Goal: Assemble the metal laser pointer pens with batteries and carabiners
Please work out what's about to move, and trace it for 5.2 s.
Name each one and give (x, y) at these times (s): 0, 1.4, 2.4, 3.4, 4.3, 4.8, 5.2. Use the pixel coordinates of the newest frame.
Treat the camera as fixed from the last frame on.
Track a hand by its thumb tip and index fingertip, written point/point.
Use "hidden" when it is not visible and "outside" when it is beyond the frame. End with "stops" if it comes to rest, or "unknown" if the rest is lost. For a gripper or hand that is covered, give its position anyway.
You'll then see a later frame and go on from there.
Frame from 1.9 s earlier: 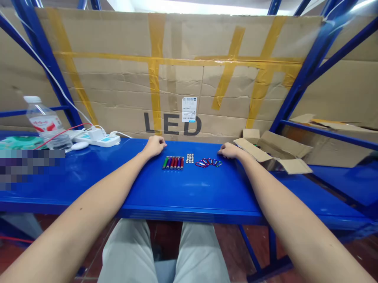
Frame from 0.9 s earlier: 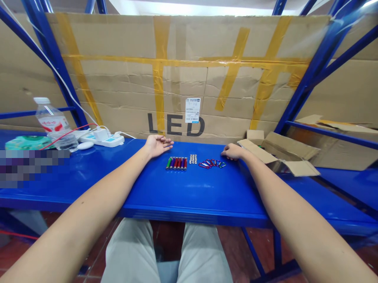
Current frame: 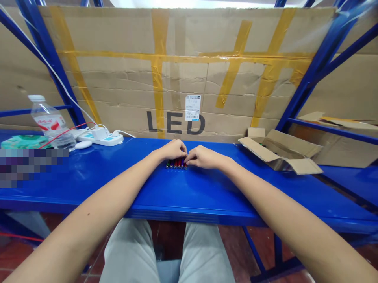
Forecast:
red laser pointer pen: (185, 163) (206, 146) (205, 146) (207, 143) (203, 144) (201, 144) (204, 145)
silver button battery: hidden hidden hidden (187, 151) (191, 142) (198, 143) hidden
left hand: (185, 155)/(187, 158) (178, 150)/(181, 151) (183, 150)/(186, 149) (187, 148)/(189, 149) (190, 144)/(191, 144) (196, 144)/(200, 144) (191, 150)/(191, 150)
right hand: (189, 163)/(185, 166) (208, 152)/(203, 148) (206, 152)/(202, 147) (207, 148)/(204, 141) (205, 148)/(203, 147) (204, 149)/(197, 146) (208, 149)/(202, 148)

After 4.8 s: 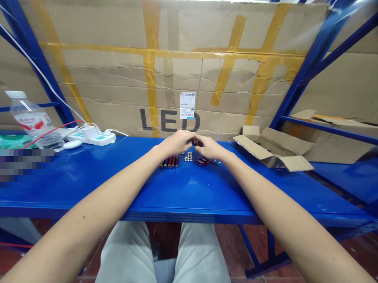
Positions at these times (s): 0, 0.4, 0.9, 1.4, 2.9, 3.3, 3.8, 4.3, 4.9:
silver button battery: (183, 153) (183, 152) (184, 150) (194, 140) hidden hidden hidden hidden hidden
silver button battery: hidden hidden hidden hidden (176, 149) (190, 140) hidden hidden hidden
left hand: (190, 142)/(194, 143) (185, 149)/(185, 149) (181, 153)/(184, 154) (191, 141)/(194, 141) (175, 150)/(175, 152) (188, 140)/(191, 142) (190, 144)/(198, 137) (189, 144)/(199, 137) (188, 144)/(196, 137)
right hand: (198, 147)/(191, 144) (203, 148)/(197, 146) (201, 149)/(197, 147) (201, 148)/(196, 146) (196, 149)/(191, 146) (193, 150)/(191, 148) (191, 143)/(192, 147) (191, 139)/(188, 143) (194, 143)/(196, 142)

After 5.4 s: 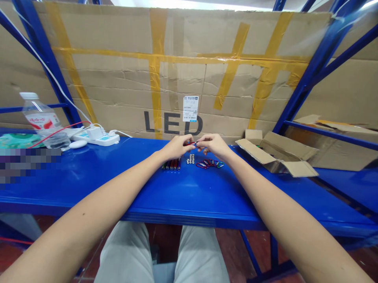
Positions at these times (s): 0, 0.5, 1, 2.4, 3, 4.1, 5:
right hand: (197, 146)/(198, 145) (197, 146)/(198, 153) (199, 147)/(203, 152) (200, 147)/(203, 153) (199, 149)/(204, 154) (198, 149)/(204, 154) (196, 147)/(202, 153)

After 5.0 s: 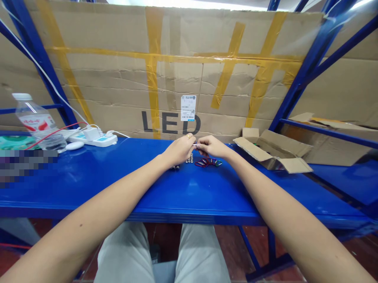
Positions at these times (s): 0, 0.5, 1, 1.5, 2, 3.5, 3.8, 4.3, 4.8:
red laser pointer pen: (194, 145) (192, 143) (189, 140) (183, 137) (187, 143) (189, 145) (187, 145) (194, 142) (192, 143)
small metal carabiner: (200, 164) (200, 164) (200, 164) (198, 163) (198, 143) (194, 141) (195, 139) hidden hidden
left hand: (195, 145)/(194, 147) (193, 144)/(193, 145) (194, 140)/(194, 142) (185, 136)/(186, 138) (190, 138)/(190, 141) (193, 144)/(193, 145) (192, 142)/(193, 139) (191, 139)/(191, 138) (169, 118)/(185, 126)
right hand: (194, 146)/(200, 152) (195, 144)/(199, 150) (198, 141)/(197, 148) (200, 167)/(200, 168) (198, 145)/(199, 147) (196, 142)/(190, 139) (195, 141)/(192, 138) (189, 146)/(189, 146) (191, 144)/(193, 146)

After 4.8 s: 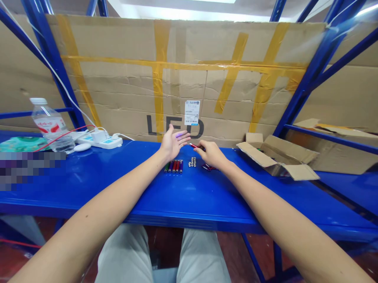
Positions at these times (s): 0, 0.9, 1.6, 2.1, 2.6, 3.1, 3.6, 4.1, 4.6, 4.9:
left hand: (174, 123)/(189, 130) (174, 122)/(189, 130) (170, 122)/(189, 129) (171, 123)/(190, 131) (171, 123)/(191, 132) (171, 123)/(191, 133) (170, 122)/(190, 132) (172, 123)/(191, 134) (173, 123)/(192, 134) (194, 144)/(193, 145)

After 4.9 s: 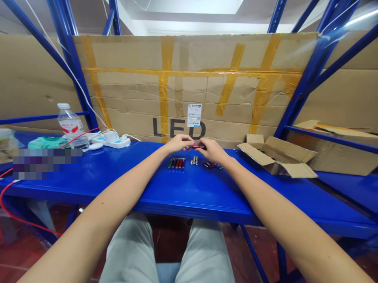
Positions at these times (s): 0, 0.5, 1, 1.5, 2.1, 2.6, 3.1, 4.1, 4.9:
red laser pointer pen: (196, 146) (195, 147) (195, 153) (196, 154) (194, 154) (196, 154) stops
purple laser pointer pen: (184, 164) (184, 164) (184, 164) (184, 164) (184, 164) (184, 164) (187, 168) (208, 150) (208, 150)
left hand: (195, 142)/(195, 144) (192, 146)/(192, 146) (188, 154)/(193, 153) (191, 154)/(194, 154) (188, 152)/(190, 151) (184, 158)/(183, 160) (184, 157)/(185, 158) (193, 165)/(193, 164) (190, 162)/(193, 161)
right hand: (196, 149)/(197, 147) (199, 149)/(196, 149) (200, 154)/(197, 154) (202, 153)/(198, 155) (201, 150)/(197, 151) (188, 163)/(182, 166) (187, 175)/(189, 175) (211, 156)/(206, 153) (211, 156)/(205, 151)

